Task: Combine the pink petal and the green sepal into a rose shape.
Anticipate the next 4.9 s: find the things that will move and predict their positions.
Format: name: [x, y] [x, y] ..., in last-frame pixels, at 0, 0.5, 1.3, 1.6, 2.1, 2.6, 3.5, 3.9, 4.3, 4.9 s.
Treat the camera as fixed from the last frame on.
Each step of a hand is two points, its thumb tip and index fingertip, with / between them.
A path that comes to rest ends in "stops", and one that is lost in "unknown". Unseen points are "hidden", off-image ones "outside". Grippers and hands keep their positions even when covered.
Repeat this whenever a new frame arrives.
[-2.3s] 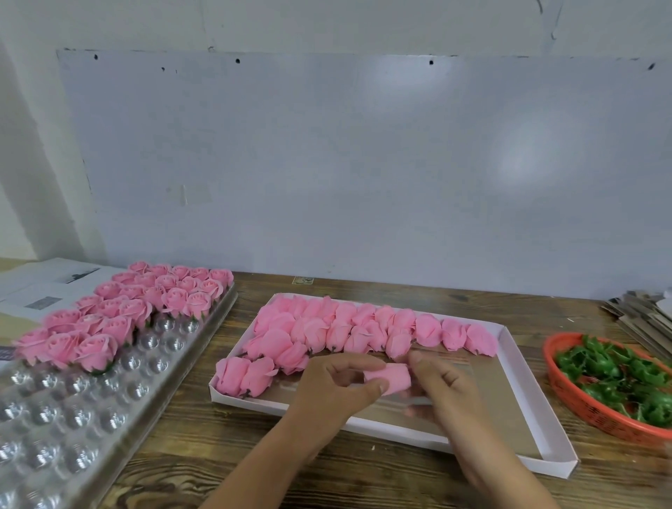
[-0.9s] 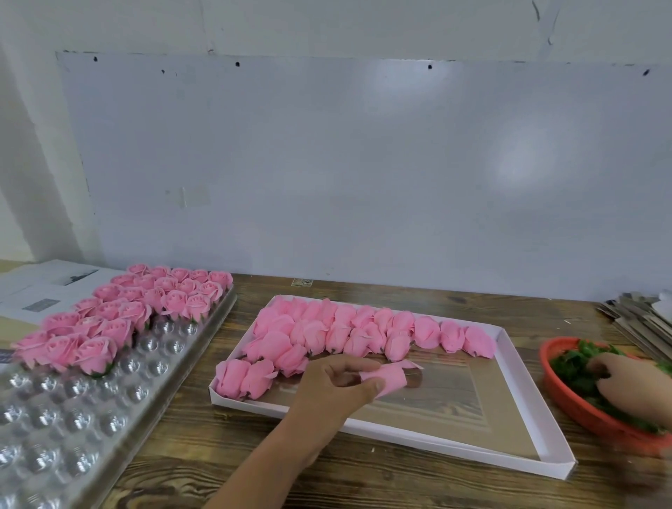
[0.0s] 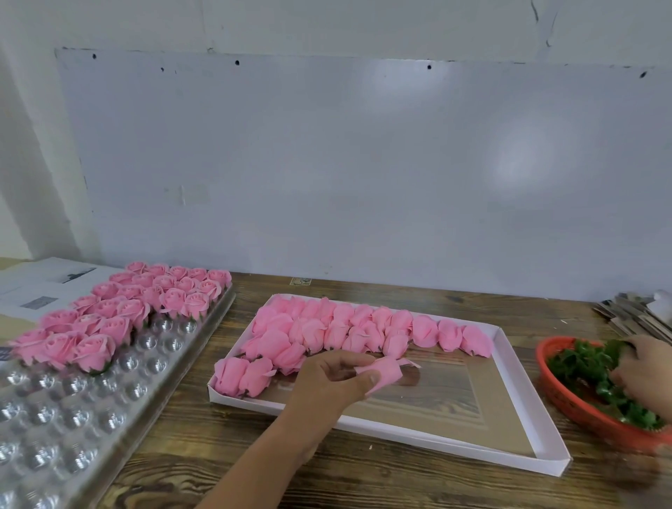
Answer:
green sepal: hidden [520, 338] [402, 355] [399, 352] [402, 358] [400, 360] [398, 367] [396, 374] [397, 375] [400, 383]
left hand: [379, 373]/[382, 356] [384, 369]/[379, 355] [377, 368]/[375, 355] [373, 365]/[375, 354] [376, 367]/[381, 357] [374, 370]/[385, 363] [374, 370]/[384, 363] [374, 374]/[388, 374] [377, 377]/[388, 372] [392, 378]/[385, 348]
right hand: [628, 371]/[620, 366] [525, 350]/[503, 341] [398, 366]/[392, 341] [394, 366]/[394, 340] [397, 376]/[398, 345] [399, 380]/[396, 347] [402, 385]/[392, 353] [397, 391]/[386, 356] [402, 389]/[389, 358] [393, 399]/[394, 370]

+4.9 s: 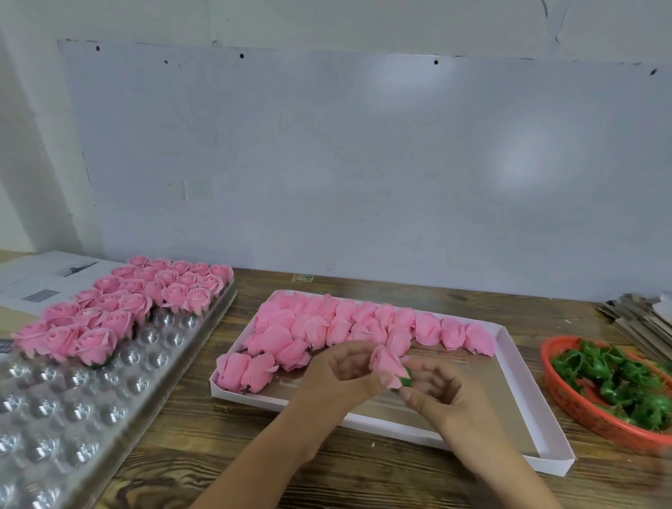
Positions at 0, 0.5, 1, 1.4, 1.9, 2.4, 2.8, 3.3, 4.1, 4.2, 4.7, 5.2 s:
pink rose bud: [386, 367] [378, 387] [368, 385] [377, 403] [377, 414] [379, 399] [379, 400] [376, 398] [403, 369] [402, 369] [397, 367] [387, 364]
green sepal: [404, 380] hidden hidden hidden hidden hidden hidden hidden hidden hidden [402, 390] [393, 388]
left hand: [396, 375]/[389, 345] [419, 415]/[411, 364] [411, 384]/[416, 390] [401, 381]/[406, 379] [397, 374]/[409, 374] [401, 382]/[413, 363] [420, 425]/[417, 383] [416, 409]/[419, 397] [416, 403]/[412, 363] [414, 394]/[410, 356] [404, 396]/[400, 353] [391, 384]/[384, 339]
right hand: [396, 396]/[398, 367] [374, 417]/[360, 393] [365, 429]/[348, 409] [368, 427]/[351, 399] [368, 431]/[350, 416] [372, 421]/[356, 402] [377, 438]/[354, 404] [372, 437]/[357, 415] [392, 397]/[378, 370] [393, 397]/[379, 372] [388, 401]/[385, 370] [375, 409]/[387, 364]

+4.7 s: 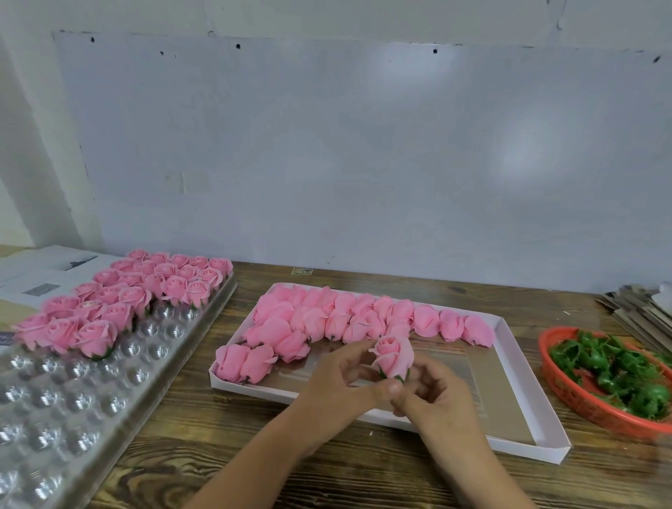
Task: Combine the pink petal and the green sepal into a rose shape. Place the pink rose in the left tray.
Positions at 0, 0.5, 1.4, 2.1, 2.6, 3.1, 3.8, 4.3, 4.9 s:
pink rose bud: [393, 356] [383, 353] [185, 297] [187, 305] stops
pink rose bud: [398, 329] [398, 329] [398, 329] [398, 329] [398, 329] [398, 329] [398, 329] [395, 329] [406, 344]
left hand: [401, 385]/[397, 344] [388, 374]/[381, 329] [192, 310]/[179, 289] [193, 323]/[170, 293] [232, 305]/[237, 292] [349, 425]/[342, 424] [371, 402]/[343, 425] [369, 403]/[347, 420] [369, 388]/[363, 415]
right hand: [384, 390]/[382, 359] [372, 398]/[384, 354] [407, 384]/[416, 338] [411, 382]/[417, 334] [410, 377]/[397, 362] [414, 379]/[400, 379] [417, 358]/[411, 368] [397, 341]/[395, 349] [409, 355]/[403, 351]

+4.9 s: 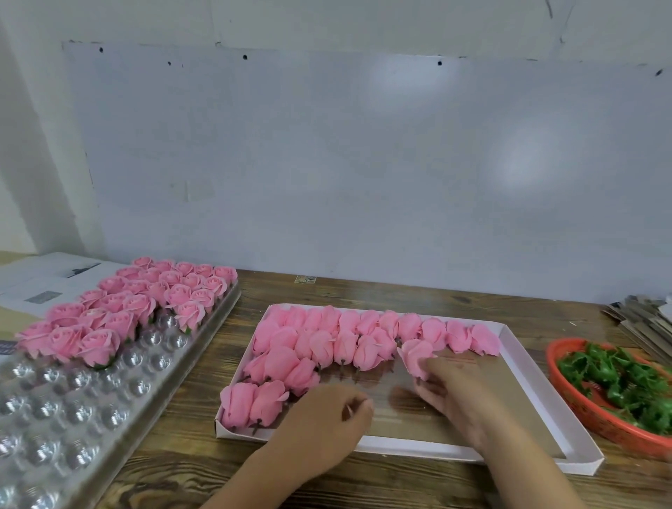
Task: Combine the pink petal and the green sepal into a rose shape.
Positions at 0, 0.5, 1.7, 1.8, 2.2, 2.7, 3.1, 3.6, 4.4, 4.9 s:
pink rose bud: [416, 358] [381, 358] [369, 371] [369, 372] [377, 393] [369, 380] [387, 378] [391, 383] stops
left hand: [376, 402]/[370, 430] [418, 369]/[424, 369] [409, 367]/[406, 386] [409, 369]/[410, 389] [402, 365]/[394, 381] [395, 346]/[380, 368] [397, 386]/[392, 358] [397, 390]/[394, 360] [388, 378]/[392, 366] [380, 374]/[387, 363]
right hand: [416, 367]/[410, 363] [386, 385]/[368, 373] [374, 388]/[352, 397] [379, 385]/[350, 401] [373, 371]/[352, 410] [365, 388]/[351, 381] [390, 355]/[373, 388] [399, 370]/[385, 362] [402, 370]/[389, 365] [539, 356]/[526, 355]

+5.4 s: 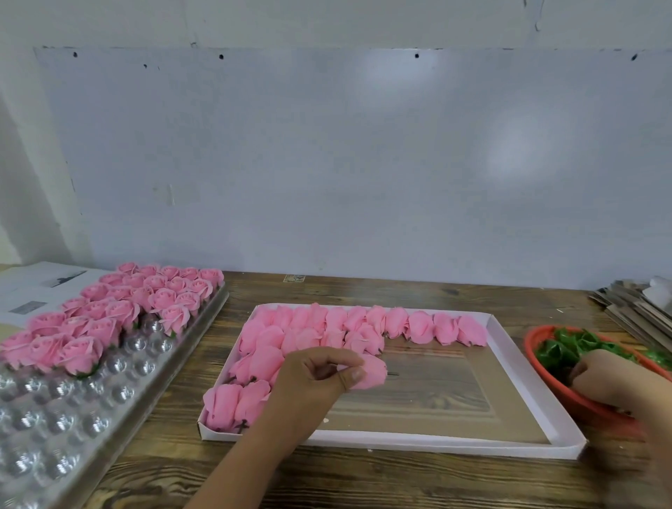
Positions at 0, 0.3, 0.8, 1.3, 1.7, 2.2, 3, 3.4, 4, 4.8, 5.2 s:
green sepal: hidden hidden hidden hidden hidden hidden hidden hidden [595, 342] [492, 338] hidden
right hand: [582, 385]/[569, 393] [573, 353]/[559, 345] [571, 357]/[558, 346] [571, 340]/[563, 342] [574, 363]/[560, 348] [556, 351]/[576, 356] [569, 364]/[541, 354] [562, 358]/[565, 374] [581, 317]/[586, 348] [470, 341]/[479, 346] [589, 334]/[594, 346]

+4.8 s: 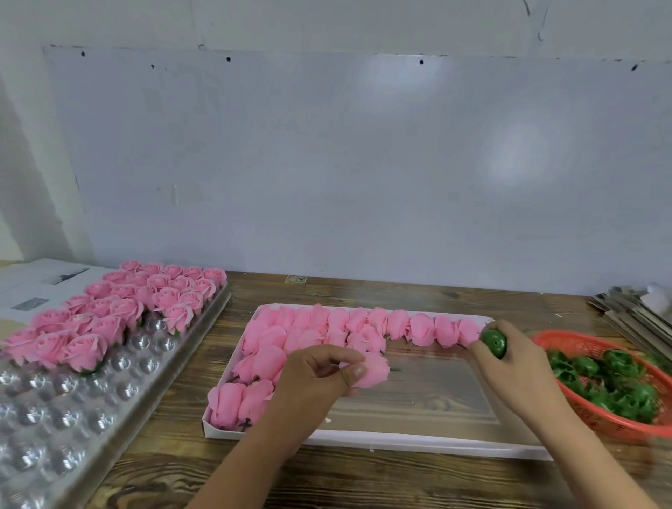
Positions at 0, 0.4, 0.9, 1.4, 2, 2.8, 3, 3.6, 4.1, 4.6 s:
green sepal: hidden hidden hidden hidden hidden [420, 352] [407, 363] [398, 370] [396, 372] [392, 373]
right hand: [472, 344]/[480, 349] [589, 338]/[593, 351] [609, 357]/[607, 342] [605, 371]/[593, 354] [588, 365]/[651, 417] [423, 364]/[419, 340] [408, 377]/[403, 348] [388, 386]/[395, 357] [390, 391]/[393, 359] [393, 393]/[393, 361]

